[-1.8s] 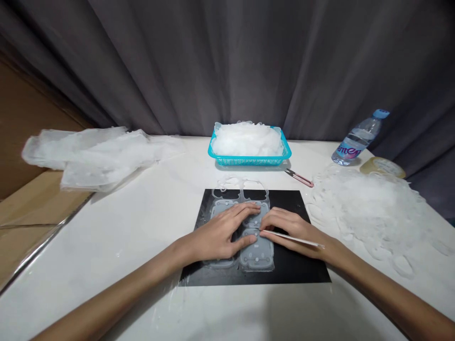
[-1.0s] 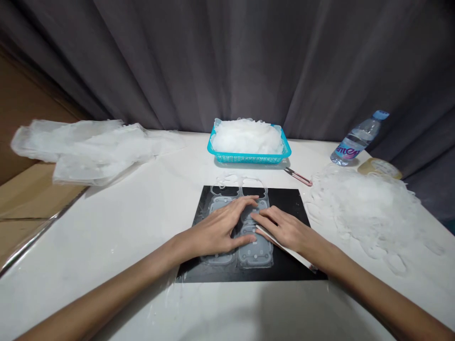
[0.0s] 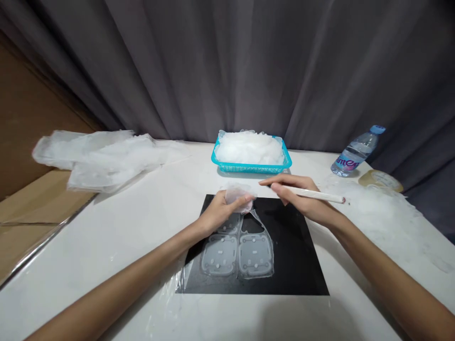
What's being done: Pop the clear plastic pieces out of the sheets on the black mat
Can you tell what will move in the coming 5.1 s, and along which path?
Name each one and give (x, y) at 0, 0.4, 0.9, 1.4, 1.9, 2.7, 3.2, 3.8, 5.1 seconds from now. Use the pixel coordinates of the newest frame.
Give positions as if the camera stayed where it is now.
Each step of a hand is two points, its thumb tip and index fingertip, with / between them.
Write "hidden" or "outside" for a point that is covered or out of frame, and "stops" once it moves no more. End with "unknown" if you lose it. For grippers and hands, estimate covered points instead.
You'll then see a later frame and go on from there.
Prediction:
white craft knife: (307, 193) (272, 221) (277, 219) (274, 224) (283, 217) (286, 222) (286, 218) (279, 217) (260, 243)
left hand: (253, 194)/(252, 201) (248, 191)/(255, 194) (250, 194)/(243, 211) (251, 198)/(239, 215) (250, 194)/(247, 208) (243, 190)/(256, 202) (230, 180)/(258, 195) (223, 107)/(226, 102) (227, 251)/(233, 213)
right hand: (271, 186)/(261, 185) (248, 212)/(251, 206) (249, 209)/(251, 215) (249, 213)/(252, 218) (262, 209)/(257, 206) (259, 207)/(258, 213) (263, 199)/(260, 209) (265, 195)/(261, 205) (237, 240)/(230, 240)

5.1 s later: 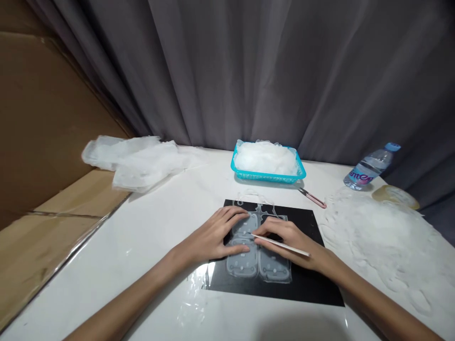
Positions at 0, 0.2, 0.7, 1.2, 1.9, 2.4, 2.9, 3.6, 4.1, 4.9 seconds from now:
white craft knife: (281, 245) (274, 249) (275, 250) (274, 255) (282, 278) (314, 186) (294, 214) (272, 235) (274, 231) (272, 230)
clear plastic piece: (245, 224) (245, 224) (245, 224) (245, 224) (245, 224) (282, 183) (236, 217) stops
left hand: (248, 252)/(252, 217) (247, 250)/(252, 223) (250, 253)/(253, 227) (249, 253)/(252, 226) (249, 252)/(248, 204) (250, 253)/(247, 202) (248, 215)/(248, 216) (242, 208)/(244, 216) (242, 210)/(237, 220) (240, 211)/(234, 224)
right hand: (260, 241)/(252, 241) (255, 246)/(248, 250) (256, 248)/(251, 251) (254, 250)/(248, 250) (259, 245)/(242, 238) (292, 178)/(286, 181) (258, 208)/(246, 203) (239, 231)/(250, 230) (242, 231)/(252, 226) (244, 227)/(246, 226)

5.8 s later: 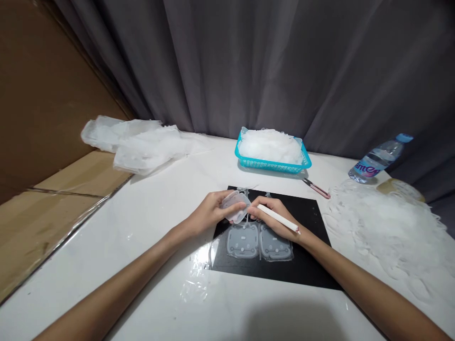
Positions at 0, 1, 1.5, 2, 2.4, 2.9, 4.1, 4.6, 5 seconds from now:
white craft knife: (277, 218) (281, 226) (282, 222) (282, 219) (283, 217) (283, 215) (300, 192) (295, 169) (324, 243)
clear plastic piece: (235, 207) (232, 209) (236, 217) (236, 214) (237, 215) (242, 212) (272, 176) hidden hidden
clear plastic sheet: (259, 226) (259, 226) (259, 226) (259, 226) (259, 226) (259, 226) (259, 226) (256, 218) (256, 214)
left hand: (247, 206)/(238, 212) (242, 207)/(237, 215) (244, 206)/(247, 221) (239, 195)/(248, 216) (232, 187)/(245, 219) (244, 216)/(246, 218) (249, 219)/(247, 210) (254, 246)/(256, 217) (248, 234)/(250, 209)
right hand: (248, 209)/(251, 217) (258, 206)/(254, 208) (254, 207)/(253, 216) (253, 208)/(253, 216) (255, 206)/(256, 215) (257, 200)/(255, 209) (279, 169)/(278, 176) (290, 151)/(290, 157) (289, 216)/(280, 217)

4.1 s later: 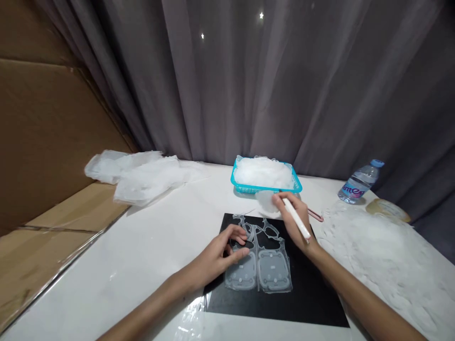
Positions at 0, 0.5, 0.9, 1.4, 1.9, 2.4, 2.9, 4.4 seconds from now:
white craft knife: (296, 219) (291, 194) (324, 273) (320, 291) (308, 287) (312, 311) (312, 304) (314, 319)
clear plastic sheet: (257, 248) (256, 248) (255, 245) (259, 238) stops
left hand: (249, 250)/(247, 239) (256, 280)/(257, 247) (249, 266)/(250, 238) (265, 285)/(276, 260) (269, 298)/(272, 281) (266, 296)/(269, 285) (268, 293)/(269, 283) (270, 295)/(269, 285)
right hand: (275, 197)/(275, 203) (284, 178)/(285, 183) (288, 244)/(279, 245) (287, 284)/(280, 282) (281, 285)/(277, 283) (279, 287)/(273, 286) (280, 284)/(276, 285) (277, 281)/(281, 285)

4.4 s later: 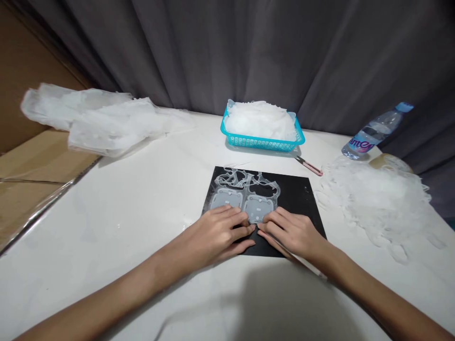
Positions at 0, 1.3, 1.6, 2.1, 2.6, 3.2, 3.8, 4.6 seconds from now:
white craft knife: (296, 257) (293, 262) (292, 270) (344, 188) (316, 239) (290, 248) (300, 237) (295, 233)
clear plastic piece: (259, 209) (256, 205) (256, 206) (307, 167) (258, 216) (246, 201) (238, 204) (239, 218)
clear plastic sheet: (245, 191) (245, 190) (245, 191) (261, 186) (257, 194) (257, 188) (260, 198) (257, 195)
left hand: (255, 240)/(254, 232) (262, 218)/(261, 229) (260, 217)/(252, 231) (243, 222)/(239, 234) (263, 222)/(260, 209) (260, 210)/(253, 211) (248, 213)/(246, 205) (256, 213)/(252, 213)
right hand: (263, 228)/(267, 231) (264, 226)/(256, 214) (261, 226)/(255, 219) (318, 167)/(311, 171) (279, 219)/(264, 201) (260, 219)/(259, 219) (274, 210)/(272, 213) (264, 213)/(265, 222)

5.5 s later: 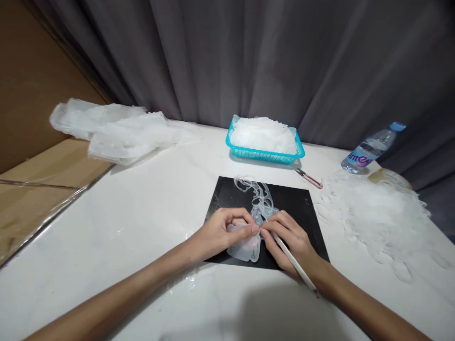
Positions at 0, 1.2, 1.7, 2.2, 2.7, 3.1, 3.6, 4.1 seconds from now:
white craft knife: (294, 261) (294, 248) (315, 225) (315, 253) (302, 270) (301, 264) (299, 239) (297, 235)
clear plastic piece: (244, 242) (245, 242) (236, 260) (241, 245) (244, 248) (248, 248) (246, 243) (243, 237)
left hand: (264, 230)/(255, 236) (260, 225)/(253, 232) (257, 260)/(250, 250) (256, 244)/(249, 235) (256, 230)/(255, 235) (255, 217)/(264, 236) (241, 201)/(263, 226) (247, 204)/(259, 223)
right hand: (267, 233)/(260, 236) (264, 232)/(261, 236) (283, 209)/(286, 219) (288, 221)/(282, 213) (264, 242)/(262, 241) (268, 235)/(266, 241) (278, 215)/(281, 212) (288, 211)/(287, 210)

